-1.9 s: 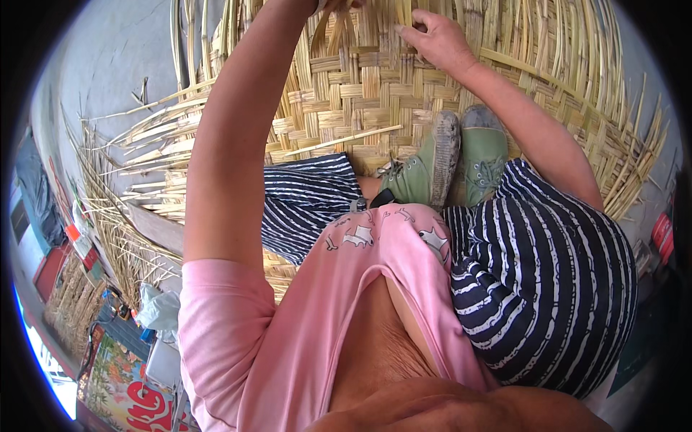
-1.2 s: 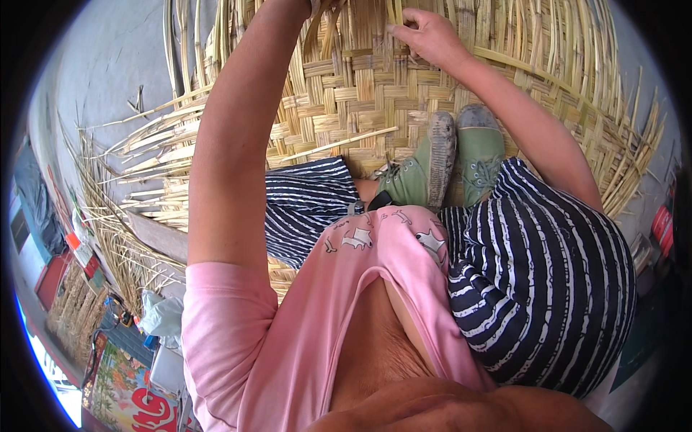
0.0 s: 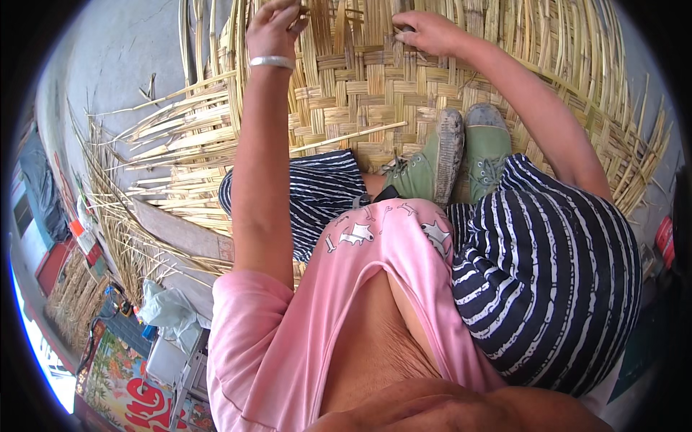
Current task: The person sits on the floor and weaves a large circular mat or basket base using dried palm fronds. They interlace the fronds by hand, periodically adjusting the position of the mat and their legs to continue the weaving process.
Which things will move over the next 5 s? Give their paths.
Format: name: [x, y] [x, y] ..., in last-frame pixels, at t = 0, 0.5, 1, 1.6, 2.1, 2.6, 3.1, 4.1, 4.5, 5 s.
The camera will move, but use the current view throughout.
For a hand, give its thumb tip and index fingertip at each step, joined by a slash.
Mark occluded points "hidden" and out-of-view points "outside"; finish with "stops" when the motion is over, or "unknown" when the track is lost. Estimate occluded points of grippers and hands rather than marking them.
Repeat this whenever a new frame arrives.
long dried frond strip: [178, 92] [181, 69] [195, 34] [195, 95] [202, 92] [181, 100] [158, 139] [142, 119] stops
bunch of dried frond strips: [330, 24] [330, 24] hidden hidden hidden hidden hidden [241, 85] [251, 70] [264, 53]
left hand: [293, 4]/outside [287, 23]/[285, 18] [308, 14]/[299, 13] [315, 43]/[300, 43] [314, 46]/[299, 49] [282, 56]/[269, 56] [265, 57]/[256, 58] [236, 50]/[230, 47] [246, 32]/[247, 28] [282, 4]/[279, 13]
right hand: [399, 38]/[399, 30] [398, 32]/[396, 29] [389, 23]/[385, 16] [382, 32]/[385, 15] [387, 37]/[396, 20] [398, 34]/[398, 12] [303, 55]/[308, 48] [309, 39]/[318, 34] [306, 40]/[314, 38] [307, 40]/[313, 37]

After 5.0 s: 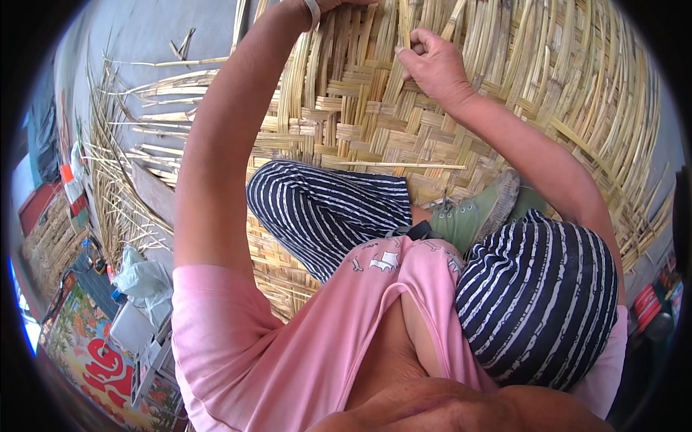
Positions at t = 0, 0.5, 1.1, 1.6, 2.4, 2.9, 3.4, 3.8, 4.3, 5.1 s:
long dried frond strip: [189, 76] [189, 76] [189, 76] [186, 17] [215, 67] [215, 67] hidden hidden hidden hidden
long yellow-green frond strip: [562, 132] [562, 132] [562, 132] [562, 132] [562, 132] [562, 132] [622, 201] [630, 222] hidden hidden
bunch of dried frond strips: [337, 43] [343, 39] [363, 3] [344, 30] [344, 30] [344, 30] hidden hidden hidden hidden
left hand: outside/[368, 7] [368, 0]/[365, 5] outside [281, 10]/outside [362, 75]/[344, 52] [373, 78]/[364, 59] [513, 90]/[516, 70] [546, 118]/[535, 102] [547, 92]/[539, 80] [557, 91]/[551, 80]
right hand: [397, 49]/[401, 47] [400, 48]/[403, 44] [397, 54]/[400, 47] [394, 49]/[391, 45] [430, 99]/[409, 80] [571, 136]/[562, 128] [615, 158]/[610, 146] [632, 145]/[634, 132] [593, 121]/[596, 108] [589, 116]/[586, 112]

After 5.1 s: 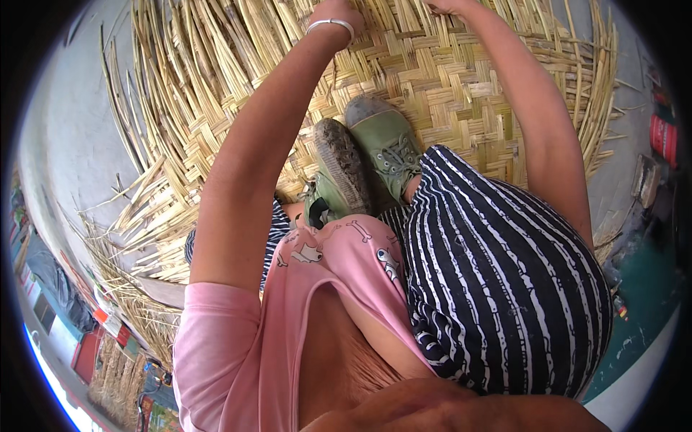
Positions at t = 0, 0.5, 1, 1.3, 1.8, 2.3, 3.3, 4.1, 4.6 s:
left hand: [350, 13]/[342, 10] [357, 19]/[357, 21] [355, 23]/[353, 19] [350, 21]/[343, 12] [359, 16]/[352, 13] [364, 19]/[356, 20] [351, 24]/[353, 23] [386, 17]/[389, 22] [340, 27]/[338, 16]
right hand: outside outside outside outside outside [369, 7]/[367, 3] [393, 4]/outside outside [424, 20]/[430, 22]

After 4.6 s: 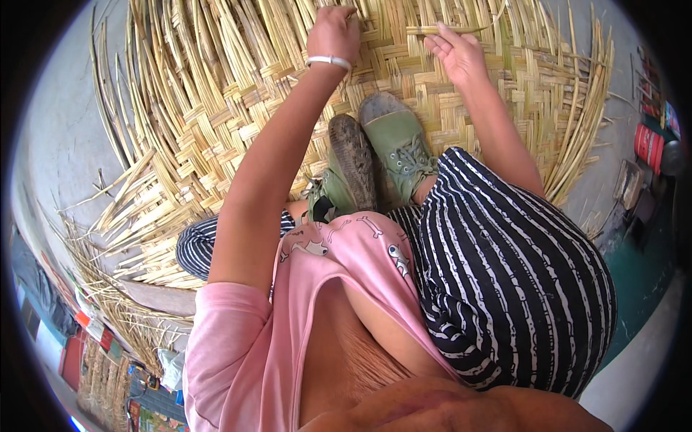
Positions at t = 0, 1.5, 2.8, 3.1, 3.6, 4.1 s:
long yellow-green frond strip: [454, 30] [471, 41] hidden hidden hidden hidden
left hand: [354, 20]/[352, 10] [342, 57]/[339, 49] [363, 23]/[351, 23] [359, 26]/[349, 28] stops
right hand: [438, 24]/[443, 26] [549, 63]/[543, 54] outside outside stops

